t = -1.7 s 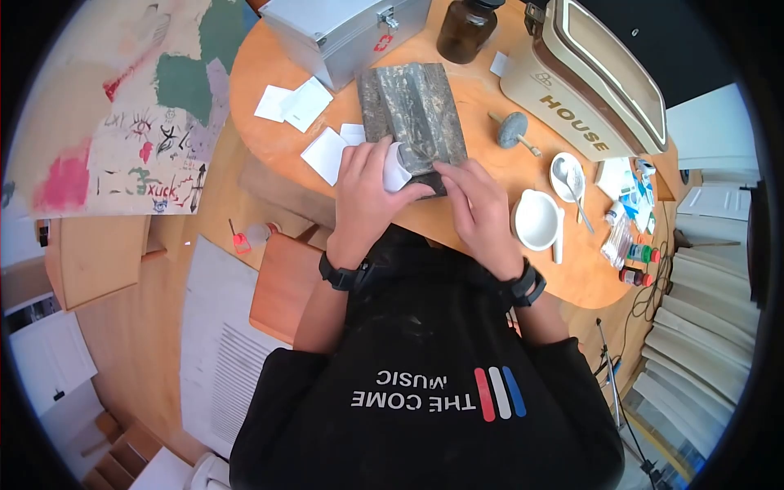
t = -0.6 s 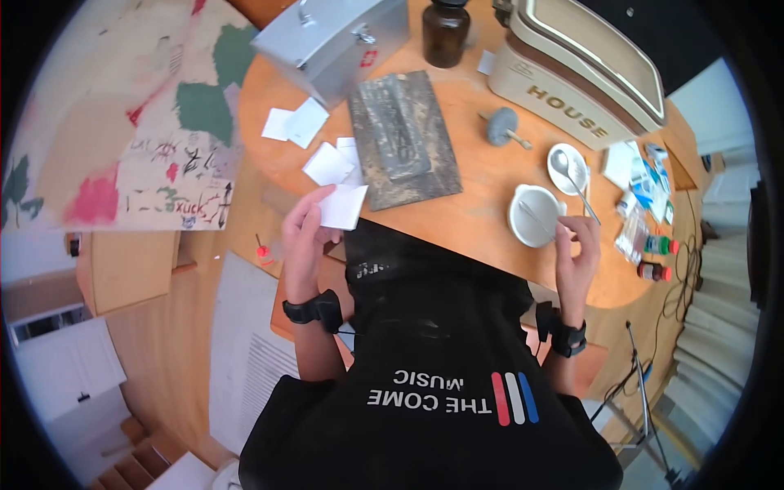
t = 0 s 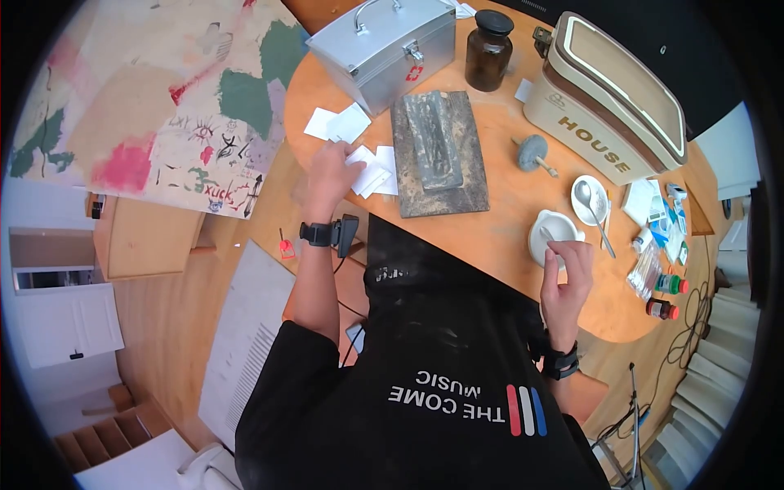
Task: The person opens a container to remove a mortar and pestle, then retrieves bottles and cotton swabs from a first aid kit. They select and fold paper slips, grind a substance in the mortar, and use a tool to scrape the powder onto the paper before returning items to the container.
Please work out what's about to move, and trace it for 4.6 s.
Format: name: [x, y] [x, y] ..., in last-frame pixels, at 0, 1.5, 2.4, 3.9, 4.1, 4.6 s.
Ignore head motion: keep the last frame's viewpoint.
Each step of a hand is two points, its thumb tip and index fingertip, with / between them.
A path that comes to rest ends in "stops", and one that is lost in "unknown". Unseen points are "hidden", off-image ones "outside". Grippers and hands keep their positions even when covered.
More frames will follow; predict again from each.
folded white paper packets: [360, 164] [477, 205] [460, 230] [470, 199] [476, 192] [509, 188]
small metal spatula spoon: [550, 241] [560, 255] stops
left hand: [357, 162]/[349, 153] [464, 185]/[470, 175] [459, 215]/[457, 200] [426, 174]/[447, 173] [448, 170]/[469, 164] [503, 173]/[512, 144]
right hand: [552, 253]/[552, 247] [467, 217]/[478, 201] [475, 222]/[476, 214] [495, 194]/[488, 181] [497, 186]/[495, 176] [509, 188]/[513, 174]

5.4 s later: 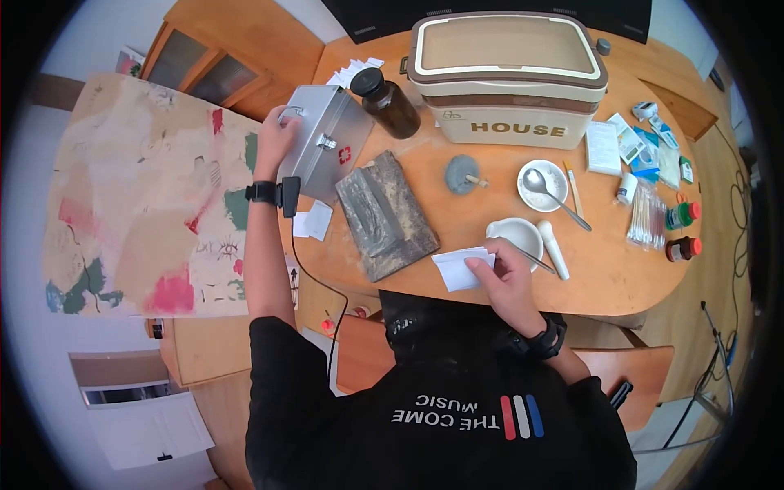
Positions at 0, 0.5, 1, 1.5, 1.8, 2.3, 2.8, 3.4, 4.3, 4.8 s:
folded white paper packets: [462, 268] [471, 265] [482, 269] [495, 325] [501, 328] [514, 331] [514, 332] [449, 254] [302, 138] [297, 145]
silver first aid case: [323, 138] [320, 140] [317, 140] [310, 149] stops
grey divided tray: hidden hidden hidden [302, 145] [302, 145] [302, 145] [306, 140] [217, 177] [286, 318] [293, 324]
left hand: [296, 119]/[288, 107] [323, 143]/[327, 131] [293, 116]/[279, 105] [263, 107]/[257, 101] [272, 123]/[252, 108] [237, 106]/[231, 104] [295, 145]/[287, 145] [211, 193]/[214, 182] [271, 332]/[282, 317] [278, 337]/[287, 325]
right hand: [469, 260]/[473, 260] [479, 257]/[484, 257] [491, 260]/[491, 241] [503, 311]/[491, 301] [510, 323]/[498, 320] [521, 328]/[508, 304] [525, 333]/[511, 324] [476, 241]/[461, 235] [302, 129]/[301, 130] [296, 137]/[295, 138]

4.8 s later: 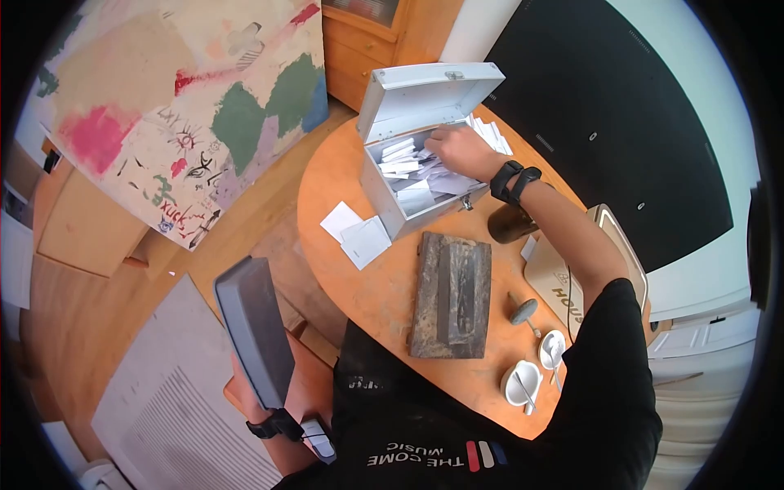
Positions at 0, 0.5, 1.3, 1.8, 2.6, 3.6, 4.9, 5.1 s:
silver first aid case: [425, 168] [425, 168] [425, 168] [425, 168] [467, 187] [578, 259] [477, 185] [468, 192]
grey divided tray: [256, 331] [257, 336] [451, 155] [445, 158] hidden hidden hidden hidden
left hand: [238, 343]/[251, 329] [241, 355]/[259, 343] [451, 158]/[448, 153] [440, 170]/[435, 164] [458, 212]/[504, 177] [606, 296]/[619, 246] [462, 214]/[491, 173] [458, 206]/[475, 188]
right hand: [440, 151]/[436, 149] [436, 158]/[435, 156] [658, 303]/[669, 276] [596, 439]/[600, 430] [576, 434]/[578, 426] [627, 385]/[642, 373] [595, 385]/[610, 372] [585, 403]/[599, 392]

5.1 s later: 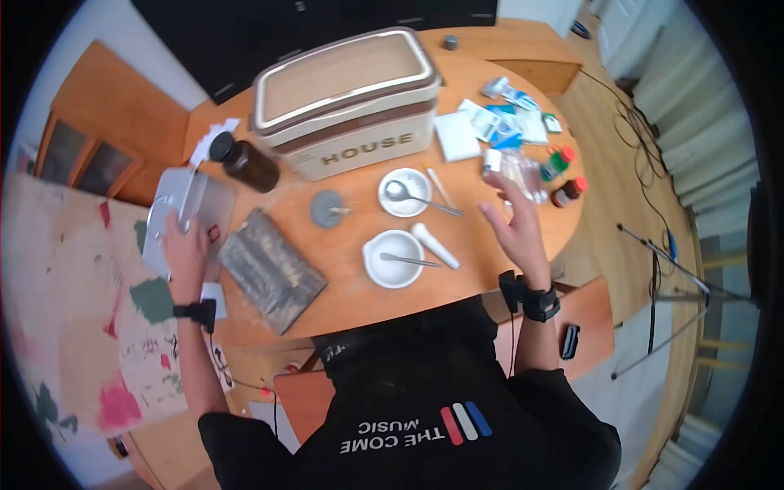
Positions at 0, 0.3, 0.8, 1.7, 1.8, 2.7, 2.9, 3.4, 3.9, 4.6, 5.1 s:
silver first aid case: [190, 223] [194, 223] [188, 230] [180, 249] [177, 248] [178, 224] [174, 223] [178, 220] [182, 245] [171, 264] [177, 234]
green bottle with red cap: [556, 164] [556, 164] [554, 166] [210, 198] [151, 222] [169, 248] stops
brown bottle with red cap: [568, 192] [568, 192] [559, 193] [260, 235] [191, 244] [186, 240] stops
packs of cotton swabs: [524, 175] [524, 175] [524, 175] [524, 175] [524, 175] [524, 175] [524, 175] [536, 161] [507, 136] [171, 199] [176, 196]
small white bottle: [491, 163] [491, 163] [491, 163] [491, 163] [491, 163] [491, 163] [491, 163] [491, 163] hidden hidden [178, 208]
left hand: [201, 232]/[191, 214] [207, 223]/[193, 217] [166, 222]/[161, 223] [116, 221]/[115, 221] [116, 219]/[114, 218] [114, 215]/[106, 209] [112, 212]/[106, 212] [115, 207]/[109, 210] [120, 211]/[113, 219] [117, 214]/[116, 227] [124, 211]/[115, 208]
right hand: [482, 204]/[492, 173] [502, 231]/[512, 208] [557, 159]/[569, 146] [206, 175]/[213, 144] [140, 208]/[151, 186] [284, 277]/[299, 264] [508, 171]/[531, 148] [520, 159]/[536, 152] [499, 153]/[519, 127] [171, 208]/[178, 190] [187, 205]/[187, 197]

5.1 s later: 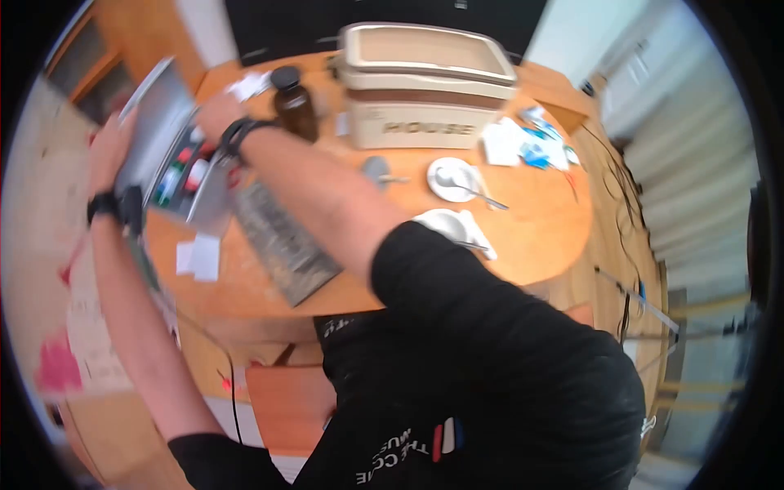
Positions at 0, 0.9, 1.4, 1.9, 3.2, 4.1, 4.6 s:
silver first aid case: [186, 163] [191, 154] [202, 170] [213, 166] [208, 154] stops
white gauze pack: [500, 143] [494, 138] [518, 131] [523, 137] [531, 61] [531, 53] [424, 33]
beige and brown storage box lid: [426, 56] [426, 56] [426, 56] [426, 56] [429, 53] [433, 40] outside
left hand: [134, 116]/[122, 115] [132, 111]/[118, 119] [177, 120]/[151, 119] [228, 169]/[212, 117] [378, 32]/[351, 45] [379, 15]/[380, 20] outside
right hand: [209, 133]/[211, 126] [488, 148]/[504, 130] [519, 147]/[533, 134] [523, 155]/[535, 139] [537, 59]/[518, 56] [536, 52]/[524, 51] [419, 47]/[443, 35]

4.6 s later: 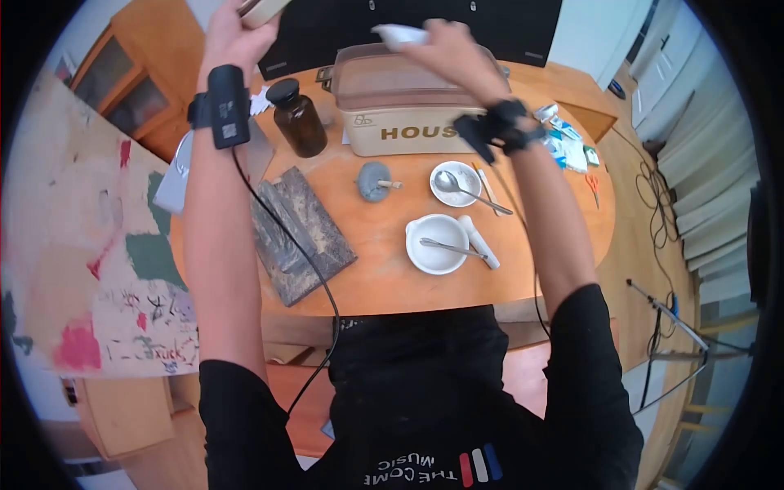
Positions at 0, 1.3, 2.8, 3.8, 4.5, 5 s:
white gauze pack: [402, 36] [360, 75] stops
beige and brown storage box lid: [263, 10] [269, 15] [297, 13] [286, 30] [278, 34] [279, 38]
blue and white medical sachets: [555, 145] [551, 117] [411, 71] stops
clear bag with white contents: [575, 154] [575, 154] [552, 78] [444, 74] stops
small green and white box: [592, 156] [592, 156] [592, 156] hidden [557, 126] [561, 122]
left hand: outside [231, 20]/[240, 18] [229, 37]/[239, 36] [209, 66]/[219, 64] [199, 67]/[208, 63] [212, 62]/[222, 58]
right hand: [399, 50]/[429, 35] [559, 117]/[566, 100] [545, 85]/[556, 80] [545, 63]/[556, 62] [555, 129]/[565, 118] [555, 125]/[566, 121]

